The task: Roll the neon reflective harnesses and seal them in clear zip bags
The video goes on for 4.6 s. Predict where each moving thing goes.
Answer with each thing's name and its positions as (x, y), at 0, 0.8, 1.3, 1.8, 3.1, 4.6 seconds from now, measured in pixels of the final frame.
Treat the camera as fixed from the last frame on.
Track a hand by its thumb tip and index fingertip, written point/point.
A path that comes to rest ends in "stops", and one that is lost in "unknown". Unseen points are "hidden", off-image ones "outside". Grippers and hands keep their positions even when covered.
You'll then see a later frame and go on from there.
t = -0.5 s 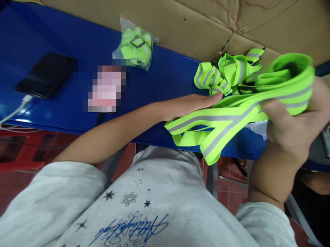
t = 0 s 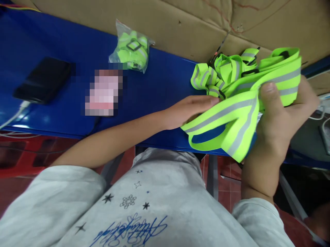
neon reflective harness: (253, 99) (248, 93) (230, 86) (221, 113) (212, 118) (216, 121)
left hand: (222, 95)/(224, 109) (200, 125)/(218, 91) (226, 130)/(221, 122) (220, 134)/(213, 130) (219, 146)/(218, 135) (213, 138)/(199, 138)
right hand: (263, 88)/(267, 75) (256, 89)/(257, 80) (230, 84)/(229, 50) unknown

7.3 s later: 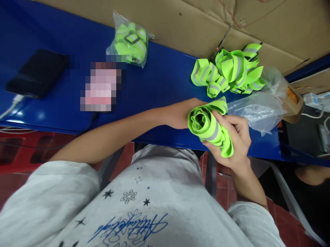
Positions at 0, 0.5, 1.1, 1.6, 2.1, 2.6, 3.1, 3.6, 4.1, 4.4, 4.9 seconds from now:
neon reflective harness: (210, 126) (213, 125) (212, 132) (292, 118) (258, 141) (231, 128) (222, 117) (206, 123) (203, 129) (197, 129) (196, 130)
clear zip bag: (253, 111) (253, 111) (253, 111) (253, 111) (242, 115) (218, 117) (205, 118) (188, 119) (183, 122) (178, 120) (177, 118)
left hand: (212, 127)/(209, 124) (210, 143)/(212, 130) (211, 151)/(204, 137) (213, 135)/(217, 119) (220, 120)/(220, 120) (194, 144)/(202, 115) (205, 133)/(219, 101) (206, 137)/(209, 99) (205, 142)/(208, 108) (197, 140)/(204, 107) (196, 139)/(208, 110)
right hand: (201, 142)/(215, 112) (209, 139)/(223, 106) (199, 141)/(212, 120) (272, 124)/(289, 110) (242, 143)/(251, 135) (232, 133)/(240, 119) (230, 123)/(230, 105) (215, 124)/(213, 111) (207, 129)/(202, 124) (207, 134)/(197, 120) (205, 129)/(194, 124)

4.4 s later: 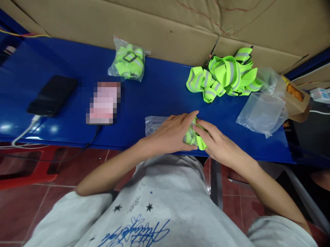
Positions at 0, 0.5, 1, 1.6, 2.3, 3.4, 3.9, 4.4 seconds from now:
neon reflective harness: (194, 135) (194, 137) (191, 134) (189, 132) (178, 130) (183, 113) (179, 111) (175, 107)
clear zip bag: (170, 130) (170, 127) (166, 127) (168, 124) (170, 127) (187, 114) (180, 109) (179, 103)
left hand: (196, 147)/(200, 113) (195, 146)/(204, 116) (185, 146)/(199, 114) (187, 138)/(202, 116) (197, 145)/(206, 119) (192, 92)/(192, 80) (186, 95)/(184, 85) (185, 70)/(185, 82)
right hand: (204, 140)/(192, 127) (202, 135)/(191, 130) (203, 138)/(189, 130) (192, 136)/(188, 134) (193, 132)/(194, 135) (200, 98)/(202, 82) (204, 90)/(200, 92) (205, 94)/(206, 96)

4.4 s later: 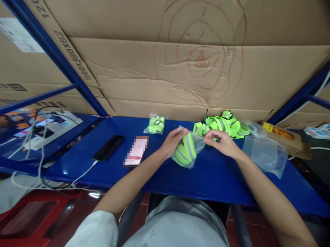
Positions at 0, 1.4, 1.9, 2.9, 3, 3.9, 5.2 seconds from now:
neon reflective harness: (185, 150) (188, 156) (189, 161) (188, 167) stops
clear zip bag: (186, 148) (189, 153) (190, 158) (190, 164) stops
left hand: (188, 129)/(190, 134) (189, 134)/(194, 136) (193, 138)/(197, 140) (197, 148)/(196, 148) (197, 148)/(195, 150) (195, 143)/(194, 149) (193, 140)/(194, 147)
right hand: (203, 141)/(205, 142) (202, 140)/(203, 143) (198, 145)/(200, 146) (197, 147)/(198, 149) (196, 148)/(197, 150) (197, 149)/(198, 151) (197, 145)/(199, 148)

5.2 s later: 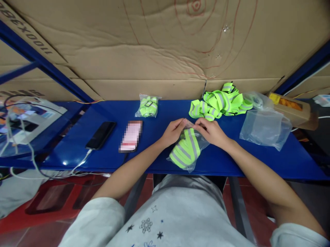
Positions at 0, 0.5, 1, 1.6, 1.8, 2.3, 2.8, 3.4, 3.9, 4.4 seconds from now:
neon reflective harness: (186, 150) (172, 122) (166, 118) stops
clear zip bag: (187, 146) (172, 119) (167, 116) stops
neon reflective harness: (203, 110) (203, 110) (199, 117) (208, 128) (216, 144) (207, 141) (188, 148) (188, 153) (192, 165) (192, 168)
left hand: (189, 120)/(191, 128) (185, 121)/(183, 117) (191, 130)/(192, 121) (204, 150)/(207, 151) (197, 129)/(201, 117) (190, 108)/(196, 116) (184, 104)/(188, 125) (164, 129)/(161, 138) (190, 156)/(197, 147) (207, 138)/(211, 126)
right hand: (194, 125)/(196, 128) (203, 119)/(205, 111) (204, 127)/(201, 120) (233, 121)/(232, 113) (241, 130)/(241, 123) (245, 169)/(237, 155) (197, 134)/(191, 124) (235, 131)/(231, 127) (214, 148)/(210, 133) (212, 144)/(209, 125)

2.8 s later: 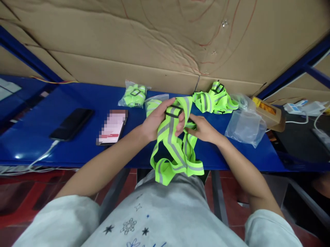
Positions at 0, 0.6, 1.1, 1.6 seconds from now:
neon reflective harness: (176, 143) (176, 148) (179, 160) (179, 163)
left hand: (177, 97)/(179, 119) (152, 123)/(148, 132) (178, 152)/(185, 142) (196, 134)/(201, 122)
right hand: (186, 130)/(181, 119) (221, 128)/(218, 125) (201, 144)/(198, 130) (200, 140)/(199, 122)

